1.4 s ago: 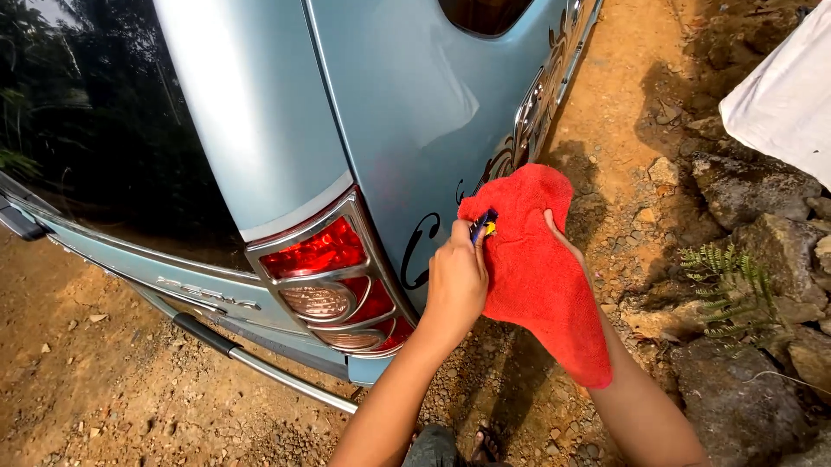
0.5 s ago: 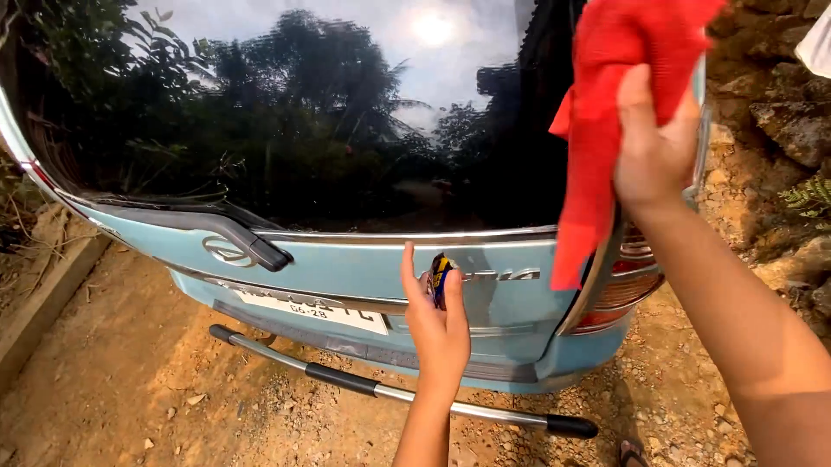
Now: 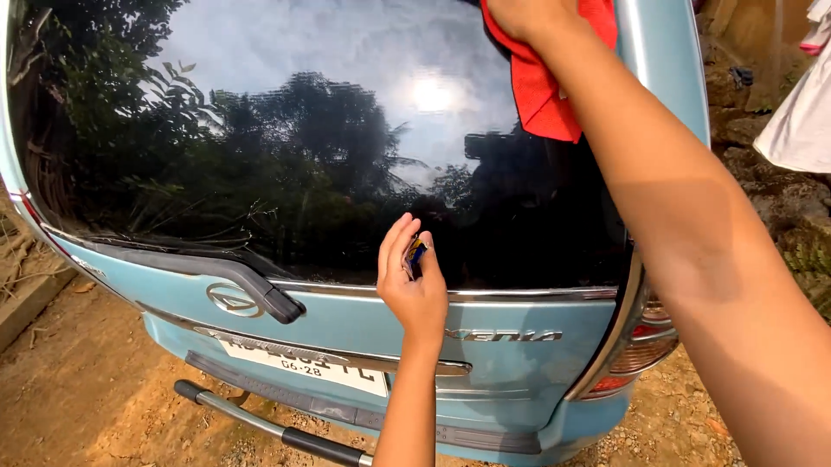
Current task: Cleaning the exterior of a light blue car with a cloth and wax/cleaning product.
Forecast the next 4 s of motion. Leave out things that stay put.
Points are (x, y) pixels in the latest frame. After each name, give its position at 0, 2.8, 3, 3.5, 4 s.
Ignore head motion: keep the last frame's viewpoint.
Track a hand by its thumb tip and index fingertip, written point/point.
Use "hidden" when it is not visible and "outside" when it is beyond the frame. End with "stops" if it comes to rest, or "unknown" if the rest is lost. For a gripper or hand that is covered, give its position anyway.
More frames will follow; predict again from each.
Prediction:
red microfiber cloth: (545, 65) hidden outside (73, 33) (157, 36)
blue and yellow wax sachet: (414, 257) (72, 209) (50, 218) (42, 235) (48, 242)
left hand: (426, 236)/(416, 219) (81, 192)/(76, 184) (57, 202)/(54, 193) (52, 220)/(47, 212) (63, 226)/(56, 214)

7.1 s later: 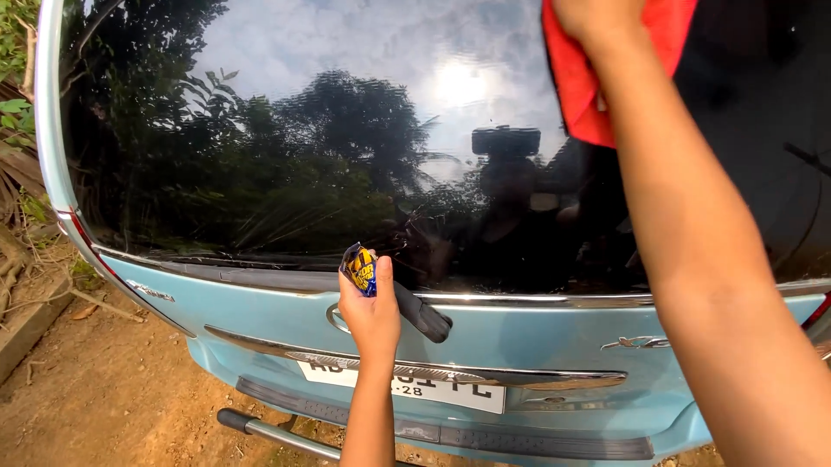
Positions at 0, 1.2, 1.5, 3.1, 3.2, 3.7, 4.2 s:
red microfiber cloth: hidden (768, 265) (641, 311) (240, 221) (219, 219) (261, 154) (142, 151)
blue and yellow wax sachet: (361, 270) (455, 317) (442, 336) (163, 337) (142, 336) (104, 294) (103, 315)
left hand: (386, 261)/(375, 259) (479, 305)/(471, 307) (467, 318)/(461, 322) (168, 329)/(182, 329) (142, 330)/(159, 329) (102, 290)/(125, 287) (95, 314)/(120, 308)

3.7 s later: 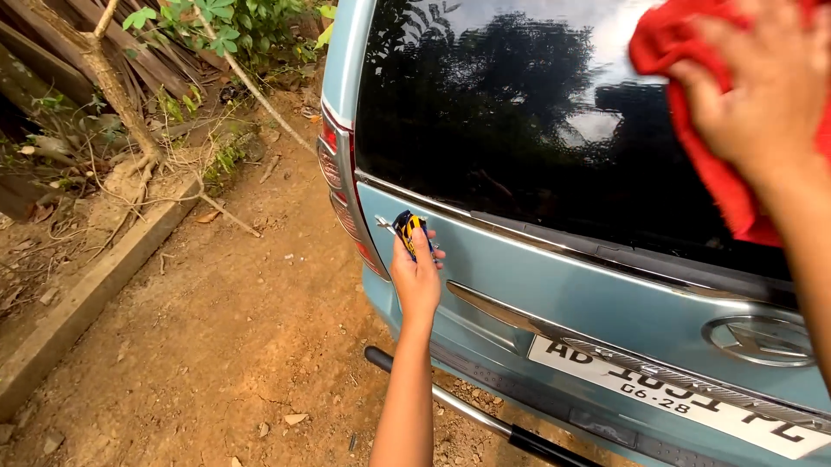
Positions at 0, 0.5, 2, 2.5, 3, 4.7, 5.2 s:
red microfiber cloth: (734, 97) (495, 66) hidden outside outside outside outside
blue and yellow wax sachet: (410, 233) (380, 251) (386, 120) (351, 177) (338, 188) (562, 309) (716, 393)
left hand: (418, 231)/(424, 228) (380, 250)/(392, 246) (411, 109)/(393, 106) (365, 170)/(357, 170) (352, 183)/(346, 183) (581, 312)/(569, 303) (734, 400)/(728, 398)
right hand: (675, 67)/(701, 33) (409, 51)/(412, 18) unknown

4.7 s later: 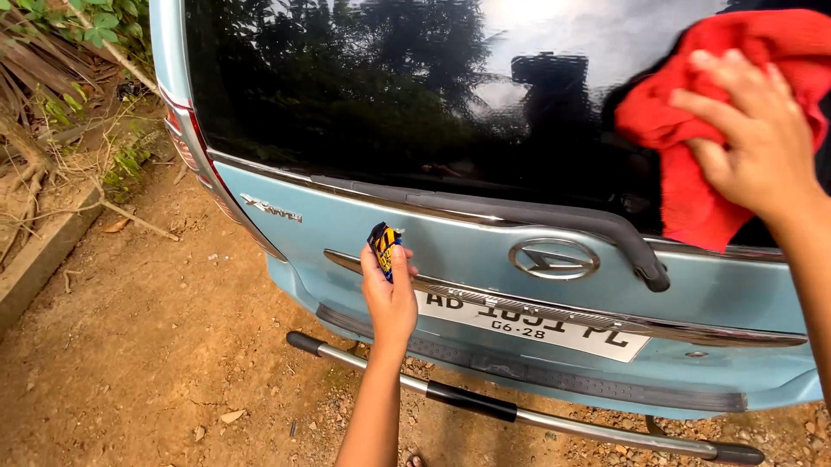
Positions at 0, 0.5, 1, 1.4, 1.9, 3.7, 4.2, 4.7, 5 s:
red microfiber cloth: (721, 117) (761, 317) (623, 387) (606, 384) (587, 368) outside outside outside outside
blue and yellow wax sachet: (384, 249) (503, 299) (559, 313) (551, 321) (541, 313) (398, 154) (370, 39) (376, 28) (347, 38)
left hand: (396, 248)/(395, 244) (511, 302)/(518, 304) (564, 317)/(553, 320) (544, 332)/(539, 322) (530, 322)/(524, 318) (413, 149)/(397, 132) (382, 30)/(370, 19) (367, 22)/(386, 17) (345, 25)/(370, 16)
right hand: (687, 142)/(670, 101) (824, 283)/(786, 247) (639, 313)/(590, 310) (619, 313)/(577, 313) (600, 303)/(563, 303) outside outside unknown

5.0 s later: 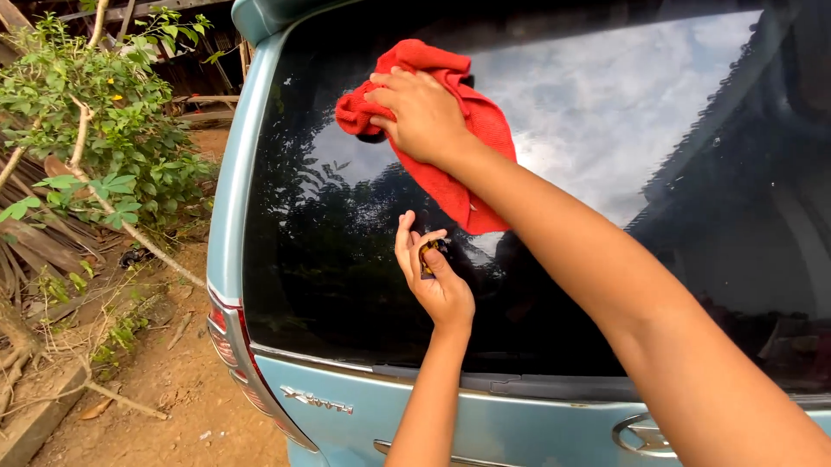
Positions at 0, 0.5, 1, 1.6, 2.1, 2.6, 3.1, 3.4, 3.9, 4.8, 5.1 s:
red microfiber cloth: (435, 130) outside outside outside outside outside outside outside outside outside (407, 424)
blue and yellow wax sachet: (430, 256) (546, 264) (781, 262) (808, 327) (780, 415) (781, 449) outside outside outside outside outside
left hand: (432, 250)/(445, 234) (564, 248)/(527, 221) (798, 242)/(784, 238) (819, 299)/(803, 296) (789, 385)/(773, 379) (790, 422)/(773, 414) (739, 440)/(717, 430) (667, 447)/(650, 434) outside outside outside
right hand: (383, 116)/(382, 90) outside outside outside outside outside outside (802, 431)/(810, 408) outside outside/(505, 450) (384, 446)/(357, 422)

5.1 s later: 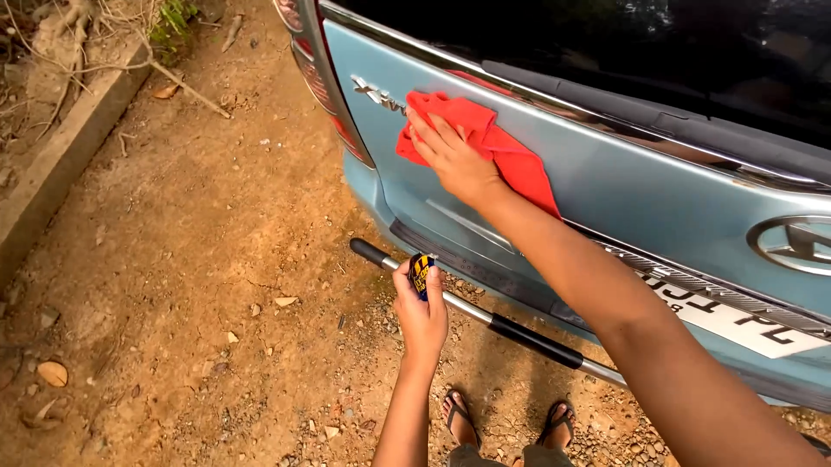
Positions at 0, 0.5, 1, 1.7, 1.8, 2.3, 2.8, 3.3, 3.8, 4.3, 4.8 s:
red microfiber cloth: (480, 145) (496, 180) (394, 66) (362, 46) (396, 125) (427, 154) (516, 235) (576, 218) (609, 192) (585, 206) (628, 360)
blue and yellow wax sachet: (421, 274) (380, 266) (379, 245) (327, 258) (334, 264) (344, 284) (373, 301) (469, 257) (534, 301) (504, 307) (585, 311)
left hand: (436, 267)/(423, 261) (389, 260)/(383, 253) (387, 240)/(382, 235) (336, 252)/(338, 251) (341, 258)/(342, 257) (352, 277)/(351, 276) (383, 294)/(382, 293) (474, 254)/(477, 254) (549, 302)/(544, 293) (519, 310)/(512, 296) (588, 318)/(583, 322)
right hand: (447, 160)/(424, 125) (458, 188)/(431, 166) (362, 81)/(330, 45) (338, 60)/(312, 12) (367, 131)/(344, 104) (406, 159)/(382, 129) (497, 246)/(475, 220) (553, 210)/(530, 179) (595, 198)/(576, 159) (567, 210)/(546, 179) (665, 308)/(650, 282)

